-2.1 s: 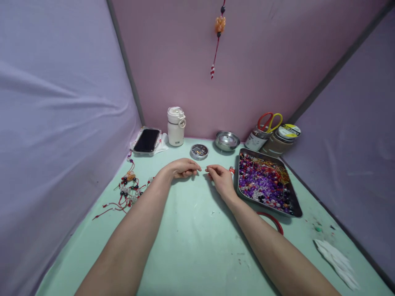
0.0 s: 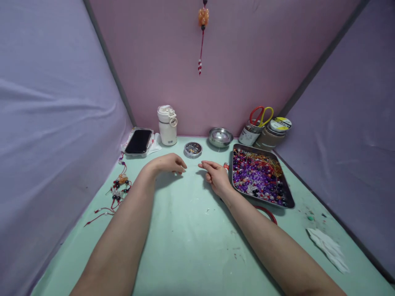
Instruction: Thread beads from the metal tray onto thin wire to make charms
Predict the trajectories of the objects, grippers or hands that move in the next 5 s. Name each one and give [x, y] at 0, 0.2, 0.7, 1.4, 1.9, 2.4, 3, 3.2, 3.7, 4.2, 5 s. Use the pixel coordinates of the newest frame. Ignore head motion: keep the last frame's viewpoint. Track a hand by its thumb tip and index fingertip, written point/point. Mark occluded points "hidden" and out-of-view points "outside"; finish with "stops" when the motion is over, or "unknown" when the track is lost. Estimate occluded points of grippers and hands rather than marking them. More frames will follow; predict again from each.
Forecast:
thin clear beading wire: [193, 167] [193, 165] [198, 165] hidden hidden hidden [198, 151] [195, 150] [196, 150] hidden hidden
left hand: [184, 171]/[187, 170] [183, 156]/[186, 155] [195, 160]/[199, 162] [185, 146]/[185, 147] [182, 142]/[181, 144] [185, 142]/[183, 144] [195, 151]/[197, 152] [192, 148]/[192, 150] [194, 149]/[194, 150] [188, 160]/[186, 158] [189, 168]/[189, 167]
right hand: [203, 163]/[202, 162] [203, 163]/[202, 162] [203, 163]/[203, 161] [218, 153]/[220, 151] [215, 137]/[212, 133] [200, 169]/[199, 167] [198, 148]/[198, 151] [198, 149]/[198, 151] [201, 146]/[200, 148] [199, 147]/[199, 150] [197, 154]/[197, 155]

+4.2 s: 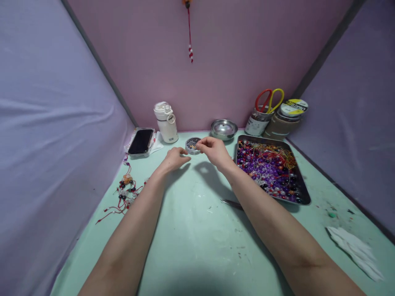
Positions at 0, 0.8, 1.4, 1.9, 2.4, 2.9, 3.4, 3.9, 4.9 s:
left hand: [188, 157]/[187, 154] [189, 165]/[189, 164] [190, 176]/[194, 178] [215, 196]/[207, 201] [193, 147]/[192, 154] [196, 154]/[195, 156] [196, 156]/[196, 163] [196, 159]/[194, 163] [196, 155]/[195, 161]
right hand: [196, 144]/[197, 146] [196, 150]/[196, 152] [203, 155]/[203, 157] [205, 158]/[204, 160] [203, 156]/[203, 159] [202, 153]/[202, 157] [203, 153]/[201, 157] [203, 151]/[202, 154] [204, 146]/[203, 150]

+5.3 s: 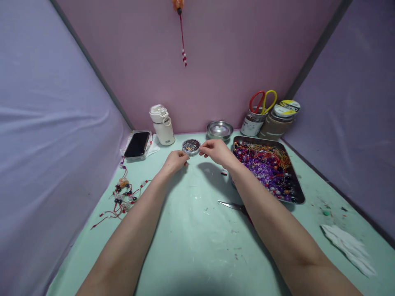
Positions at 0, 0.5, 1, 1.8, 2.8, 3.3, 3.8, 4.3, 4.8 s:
left hand: [189, 157]/[189, 161] [189, 154]/[189, 157] [191, 160]/[191, 160] [193, 158]/[195, 155] [189, 163]/[189, 156] [187, 160]/[189, 155] [190, 160]/[192, 155] [191, 158]/[191, 159] [189, 155]/[190, 156]
right hand: [200, 149]/[199, 152] [201, 148]/[200, 151] [201, 148]/[199, 151] [198, 153]/[196, 153] [200, 147]/[199, 147] [199, 148]/[198, 149] [198, 148]/[198, 149] [198, 147]/[198, 148] [211, 137]/[215, 130]

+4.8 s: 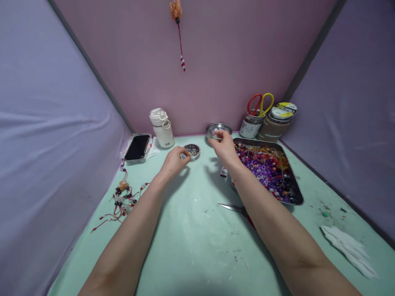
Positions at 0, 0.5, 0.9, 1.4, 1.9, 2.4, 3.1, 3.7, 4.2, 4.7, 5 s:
small round clear container of beads: [192, 152] [192, 152] [192, 152] [190, 154] [174, 154] [184, 157] [190, 155] stops
thin clear beading wire: [193, 154] [192, 152] [193, 152] hidden hidden hidden [284, 124] [287, 130] hidden hidden hidden
left hand: [189, 157]/[189, 158] [190, 154]/[191, 155] [186, 156]/[187, 156] [181, 162]/[194, 152] [179, 163]/[184, 159] [178, 165]/[186, 159] [178, 163]/[187, 152] [179, 164]/[187, 152] unknown
right hand: [210, 139]/[214, 133] [195, 151]/[195, 155] [199, 150]/[202, 155] [189, 188]/[192, 189] [201, 183]/[204, 185] [241, 145]/[244, 152] [295, 112]/[289, 120] [299, 121]/[294, 128] [254, 163]/[257, 168] [237, 141]/[239, 149] [227, 151]/[227, 157]

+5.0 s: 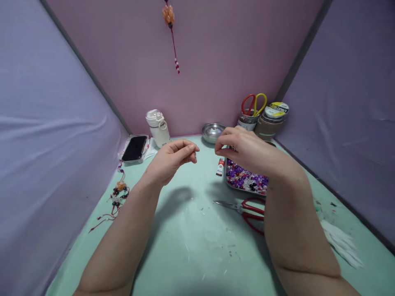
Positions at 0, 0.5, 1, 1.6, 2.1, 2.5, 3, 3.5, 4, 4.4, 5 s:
thin clear beading wire: hidden [202, 151] [206, 198] [205, 213] [208, 213] [211, 212] [205, 212] [202, 212] [197, 213] [188, 204] [190, 220]
left hand: [197, 145]/[198, 151] [196, 146]/[198, 150] [204, 204]/[208, 206] [213, 224]/[219, 223] [220, 234]/[224, 234] [210, 220]/[211, 216] [206, 208]/[208, 206] [200, 205]/[202, 205] [192, 200]/[194, 201] [182, 194]/[183, 196] [195, 203]/[195, 207]
right hand: [220, 150]/[220, 156] [207, 147]/[205, 151] [213, 188]/[208, 189] [210, 202]/[213, 200] [209, 204]/[212, 201] [209, 204]/[213, 201] [204, 210]/[208, 208] [203, 215]/[209, 210] [203, 228]/[202, 224] [201, 234]/[198, 234] [208, 222]/[205, 218]

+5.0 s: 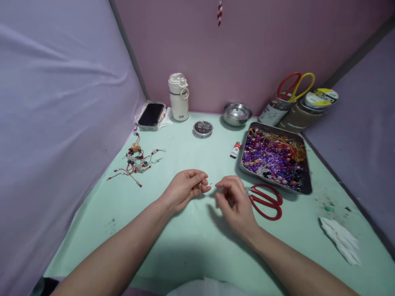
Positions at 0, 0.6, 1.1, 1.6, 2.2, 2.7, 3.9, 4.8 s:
red-handled scissors: [257, 197] [257, 197] [257, 197] [257, 197] [257, 197] [254, 194] [221, 190] [238, 186]
thin clear beading wire: [201, 187] [210, 188] [210, 186] [210, 190] [205, 193] [197, 184] [198, 182] hidden
left hand: [209, 174]/[207, 177] [219, 187]/[216, 195] [214, 183]/[213, 188] [212, 185]/[212, 187] [208, 181]/[209, 182] [201, 171]/[202, 174] [204, 175]/[201, 178] [207, 173]/[207, 175]
right hand: [219, 192]/[216, 189] [211, 177]/[207, 181] [211, 178]/[212, 182] [215, 174]/[214, 179] [233, 175]/[228, 172] [260, 199]/[255, 194] [219, 190]/[228, 196] [238, 189]/[241, 188]

